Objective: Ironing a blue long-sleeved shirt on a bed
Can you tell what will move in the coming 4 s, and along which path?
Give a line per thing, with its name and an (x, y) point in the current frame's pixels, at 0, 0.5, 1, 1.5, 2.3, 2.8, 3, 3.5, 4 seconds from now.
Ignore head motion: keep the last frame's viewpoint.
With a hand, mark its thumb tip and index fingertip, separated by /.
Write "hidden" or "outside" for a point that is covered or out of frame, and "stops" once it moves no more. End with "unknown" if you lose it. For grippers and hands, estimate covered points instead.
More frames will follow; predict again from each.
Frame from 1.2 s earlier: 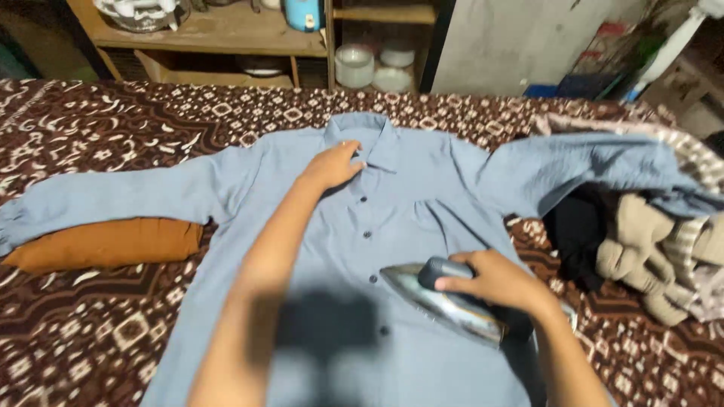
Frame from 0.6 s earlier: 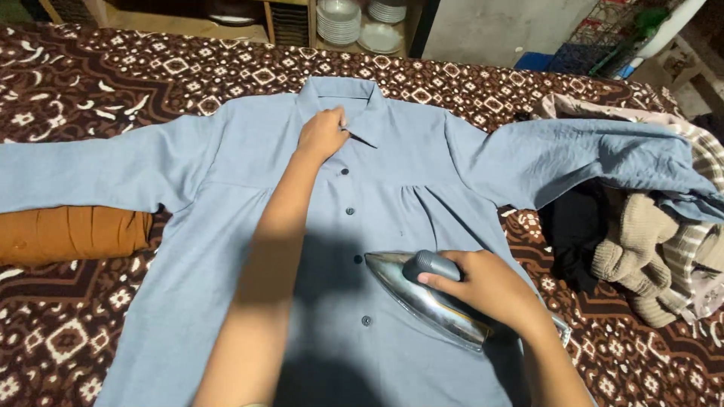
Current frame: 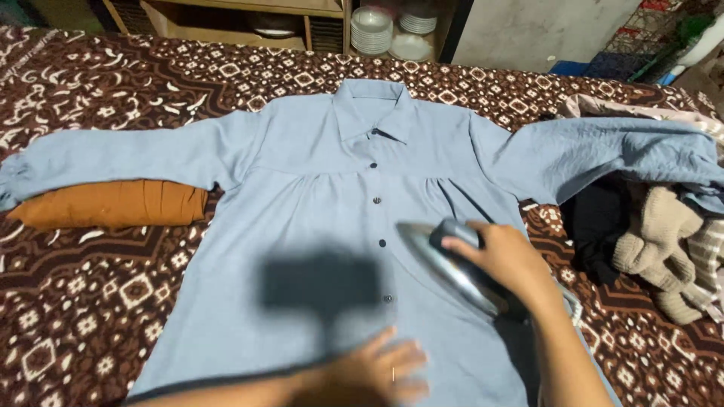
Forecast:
steel clothes iron with grey handle: (462, 263) (480, 310) (460, 270) (484, 282) (473, 346) (468, 341) (466, 333) (469, 312) (478, 306)
left hand: (395, 404)/(413, 379) outside outside outside/(417, 400) (358, 163)/(372, 154) (364, 147)/(367, 150) (365, 136)/(366, 125) (383, 222)/(398, 207) outside/(411, 379)
right hand: (444, 245)/(465, 232) (480, 307)/(468, 274) (439, 258)/(466, 242) (460, 268)/(487, 257) (469, 366)/(469, 340) (466, 372)/(492, 342) (453, 355)/(478, 334) (462, 323)/(466, 304) (461, 297)/(487, 283)

